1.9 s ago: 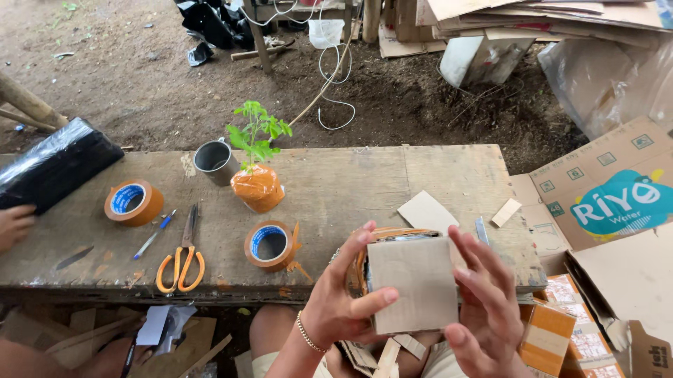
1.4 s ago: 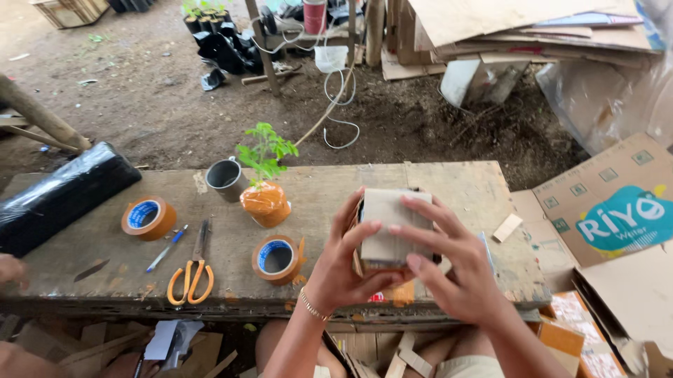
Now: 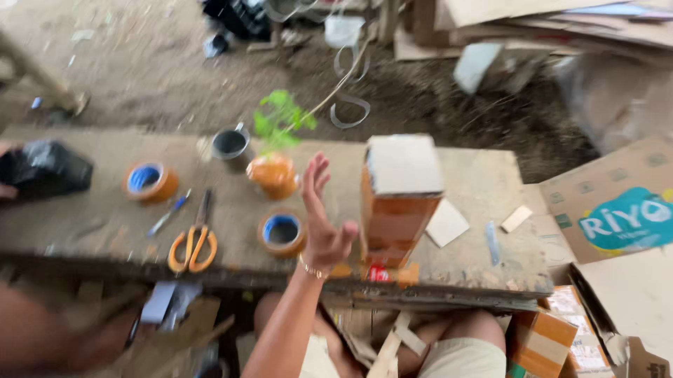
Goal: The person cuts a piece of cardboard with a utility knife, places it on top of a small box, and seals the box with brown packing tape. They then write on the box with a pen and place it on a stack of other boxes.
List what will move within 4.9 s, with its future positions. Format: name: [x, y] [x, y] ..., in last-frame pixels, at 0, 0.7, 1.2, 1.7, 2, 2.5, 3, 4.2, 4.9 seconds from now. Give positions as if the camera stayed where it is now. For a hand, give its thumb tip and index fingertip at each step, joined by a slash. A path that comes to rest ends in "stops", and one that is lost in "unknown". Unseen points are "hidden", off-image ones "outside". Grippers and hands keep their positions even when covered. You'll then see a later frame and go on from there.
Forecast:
brown packing tape roll: [282, 234] [291, 238] [318, 262] [423, 306] [482, 210] [472, 142] [461, 147] stops
left hand: [355, 222]/[312, 163] [302, 241]/[297, 217] [320, 261]/[306, 238] [375, 259]/[382, 260] [381, 195]/[388, 201] [344, 142]/[350, 150] [368, 150]/[360, 161] [360, 157]/[364, 168] [364, 159]/[364, 169]
right hand: outside/[431, 355] [318, 282]/[319, 252] [315, 297]/[340, 263] [435, 328]/[456, 294] [482, 173]/[473, 184] [415, 108]/[437, 100] [409, 115]/[436, 110] [399, 114]/[425, 110] [405, 115]/[426, 108]

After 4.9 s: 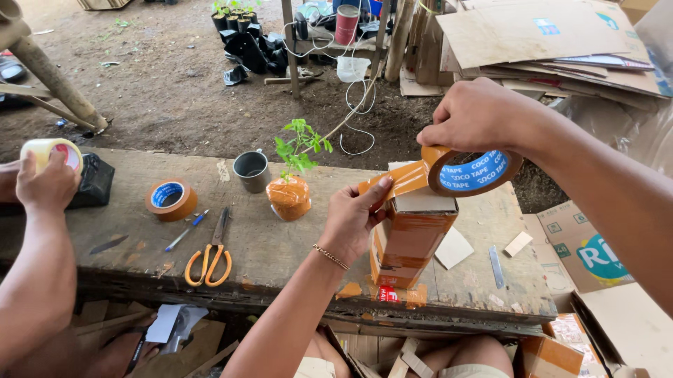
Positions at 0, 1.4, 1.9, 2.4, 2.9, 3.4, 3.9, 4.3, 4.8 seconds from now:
left hand: [385, 179]/[384, 188] [372, 180]/[379, 188] [382, 185]/[383, 202] [381, 198]/[379, 218] [374, 201]/[371, 154] [403, 258]/[365, 203] [430, 215]/[383, 163] [433, 235]/[355, 151] [449, 222]/[432, 110]
right hand: [424, 141]/[441, 136] [425, 141]/[440, 139] [424, 140]/[439, 140] [427, 140]/[445, 140] [426, 141]/[442, 143] [425, 142]/[447, 144] [430, 143]/[446, 145] [427, 142]/[449, 147] [443, 131]/[459, 160]

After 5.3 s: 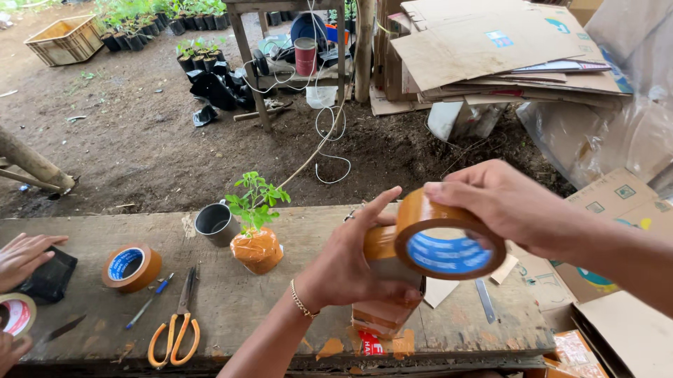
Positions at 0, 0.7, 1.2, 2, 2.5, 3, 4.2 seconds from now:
tall taped cardboard box: [386, 286] [389, 279] [387, 272] [397, 254] stops
square cardboard lid piece: hidden [393, 254] [391, 252] [414, 221] [404, 214] [403, 214] [403, 221]
brown packing tape roll: [449, 238] [493, 281] [454, 288] [409, 306] [407, 315] [404, 319] [414, 329]
utility knife blade: [485, 300] [485, 300] [485, 300] [485, 300] [485, 300] [485, 300] [471, 285]
left hand: [408, 297]/[389, 186] [418, 287]/[393, 202] [418, 286]/[393, 208] [436, 207]/[426, 174] [472, 248]/[421, 207] [469, 257]/[424, 205] [409, 300]/[408, 288]
right hand: [428, 188]/[425, 214] [473, 245]/[482, 268] [460, 263]/[459, 282] [419, 304]/[414, 301] [408, 347]/[404, 329] [452, 315]/[445, 294] [464, 298]/[448, 290]

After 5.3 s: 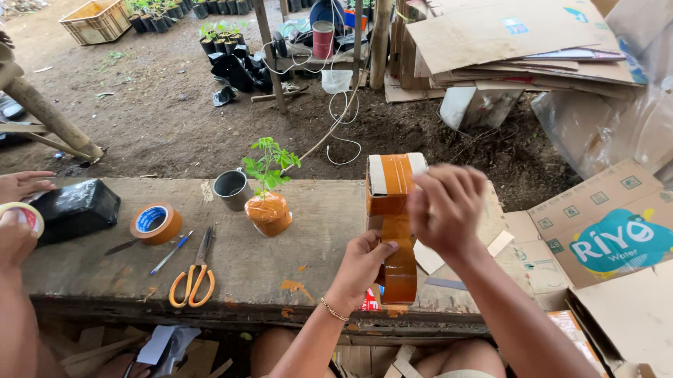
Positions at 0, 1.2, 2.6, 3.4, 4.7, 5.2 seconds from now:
tall taped cardboard box: [393, 208] [393, 208] [393, 208] [393, 208] [377, 226] [375, 219]
square cardboard lid piece: [397, 173] [397, 173] [397, 173] [397, 173] [388, 198] [387, 193]
brown packing tape roll: [397, 274] [431, 285] [430, 153] [432, 154] [412, 181] [442, 178]
left hand: [395, 242]/[399, 241] [397, 258]/[394, 254] [367, 162]/[365, 172] [367, 187]/[361, 190] [392, 215]/[369, 138] [386, 208]/[374, 148]
right hand: [417, 187]/[417, 186] [445, 321]/[452, 276] [396, 121]/[401, 123] [399, 123]/[402, 126] [382, 138]/[399, 165] [406, 136]/[415, 161]

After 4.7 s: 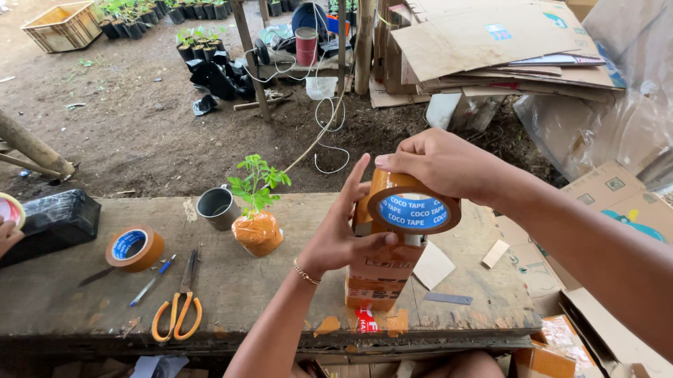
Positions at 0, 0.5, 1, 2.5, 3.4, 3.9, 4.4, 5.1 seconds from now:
tall taped cardboard box: [381, 257] [380, 250] [388, 251] [408, 244] [392, 236] [400, 235] [397, 231] [390, 235]
square cardboard lid piece: [389, 223] [389, 218] [400, 221] [417, 221] [396, 204] [400, 198] [398, 196] [394, 195]
brown packing tape roll: [414, 204] [439, 195] [479, 237] [449, 330] [420, 297] [423, 303] [413, 299] [412, 321]
left hand: [395, 242]/[366, 158] [389, 235]/[372, 168] [402, 241]/[388, 175] [413, 268]/[451, 234] [368, 255]/[425, 214] [466, 222]/[419, 193] [463, 239]/[427, 192] [451, 232]/[419, 199]
right hand: [382, 161]/[399, 187] [407, 158]/[417, 183] [464, 206]/[470, 223] [443, 309]/[415, 314] [411, 282]/[394, 282] [419, 298]/[404, 278] [397, 318]/[398, 302] [456, 301]/[457, 290]

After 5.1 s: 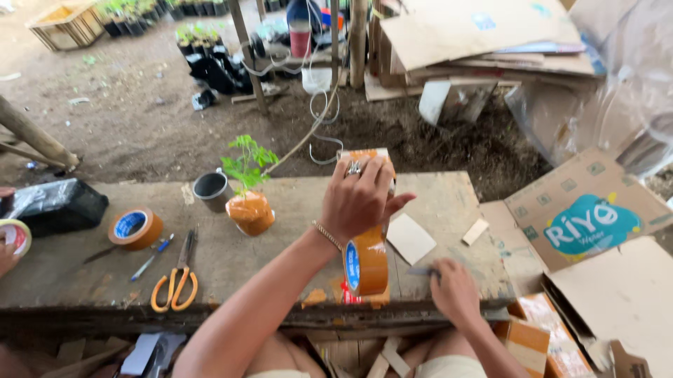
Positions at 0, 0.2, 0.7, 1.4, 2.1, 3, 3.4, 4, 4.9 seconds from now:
tall taped cardboard box: [365, 208] [365, 203] [365, 203] [365, 203] [365, 203] [365, 203] [365, 203] [360, 192] [370, 235]
square cardboard lid piece: [365, 168] [358, 163] [358, 163] [358, 163] [358, 163] [358, 163] [358, 163] [364, 152] hidden
brown packing tape roll: [365, 265] [365, 265] [375, 275] [371, 266] [367, 257] [360, 259] [359, 260] [314, 285] [292, 330]
utility knife blade: [425, 272] [426, 270] [464, 243] [354, 165] [398, 221] [421, 267] [404, 249] stops
left hand: [412, 197]/[385, 170] [373, 171]/[364, 150] [382, 249]/[347, 238] [366, 238]/[366, 228] [366, 231]/[373, 231] [359, 231]/[366, 232] [359, 231]/[366, 234] [324, 265]/[339, 262] [292, 332]/[292, 304]
right hand: [433, 274]/[435, 265] [433, 277]/[438, 274] [461, 263]/[471, 251] [371, 178]/[368, 167] [409, 234]/[385, 219] [429, 263]/[429, 251] [336, 173]/[353, 180] [331, 183]/[344, 162] [362, 256]/[338, 248]

